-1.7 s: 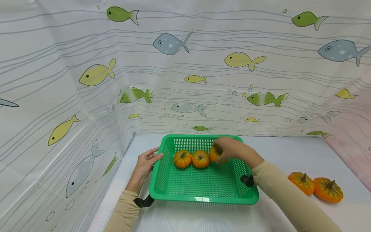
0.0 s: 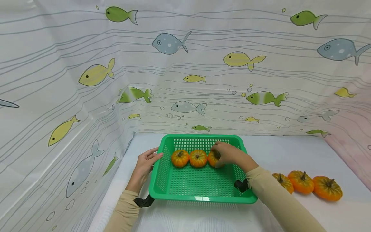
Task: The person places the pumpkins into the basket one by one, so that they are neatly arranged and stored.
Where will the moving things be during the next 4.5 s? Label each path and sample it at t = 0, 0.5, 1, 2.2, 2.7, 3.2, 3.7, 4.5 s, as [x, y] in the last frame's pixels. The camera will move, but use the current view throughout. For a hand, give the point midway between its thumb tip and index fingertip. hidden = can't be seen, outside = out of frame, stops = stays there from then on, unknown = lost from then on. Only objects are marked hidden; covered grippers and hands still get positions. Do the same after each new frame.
right hand: [210, 160] [210, 160] [210, 160] [224, 149] [241, 154] [256, 168] [270, 185] [273, 188]

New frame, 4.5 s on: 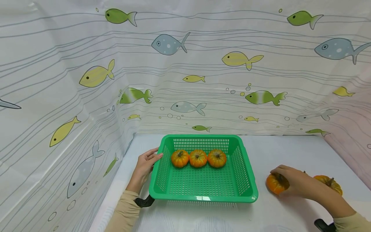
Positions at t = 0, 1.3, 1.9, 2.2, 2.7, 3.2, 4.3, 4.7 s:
small orange pumpkin: [278, 183] [274, 170] [264, 161] [257, 159] [245, 157] [231, 159] [201, 167] [192, 173]
right hand: [273, 187] [266, 173] [256, 164] [250, 163] [238, 161] [225, 163] [194, 170] [186, 175]

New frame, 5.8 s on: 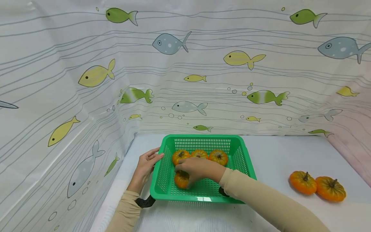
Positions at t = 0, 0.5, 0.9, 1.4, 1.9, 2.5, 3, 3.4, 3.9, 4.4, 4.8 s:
right hand: [178, 181] [175, 181] [174, 181] [174, 181] [176, 177] [188, 165] [206, 155] [216, 155] [229, 157] [245, 160] [258, 163]

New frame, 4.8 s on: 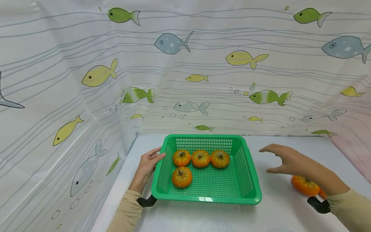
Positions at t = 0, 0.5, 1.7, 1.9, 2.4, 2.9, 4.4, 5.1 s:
small orange pumpkin: [305, 184] [305, 184] [305, 183] [304, 183] [303, 182] [300, 178] [278, 168] [265, 158]
right hand: [260, 164] [279, 172] [298, 183] [298, 182] [296, 181] [292, 180] [268, 170] [256, 161]

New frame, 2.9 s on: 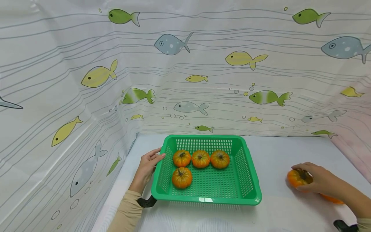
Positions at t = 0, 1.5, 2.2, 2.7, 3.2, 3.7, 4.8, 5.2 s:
small orange pumpkin: [300, 179] [277, 168] [265, 158] [259, 156] [247, 156] [237, 158] [216, 161] [207, 167]
right hand: [292, 180] [268, 170] [256, 161] [250, 157] [240, 159] [230, 162] [209, 165] [201, 170]

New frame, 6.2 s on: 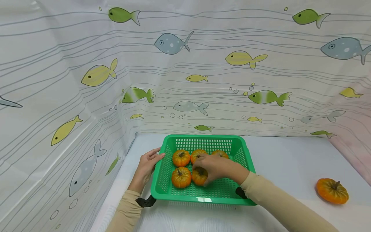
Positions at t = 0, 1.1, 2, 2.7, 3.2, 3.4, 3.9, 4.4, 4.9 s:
right hand: [195, 179] [195, 181] [195, 179] [196, 173] [199, 170] [200, 168] [203, 165] [209, 164] [221, 163]

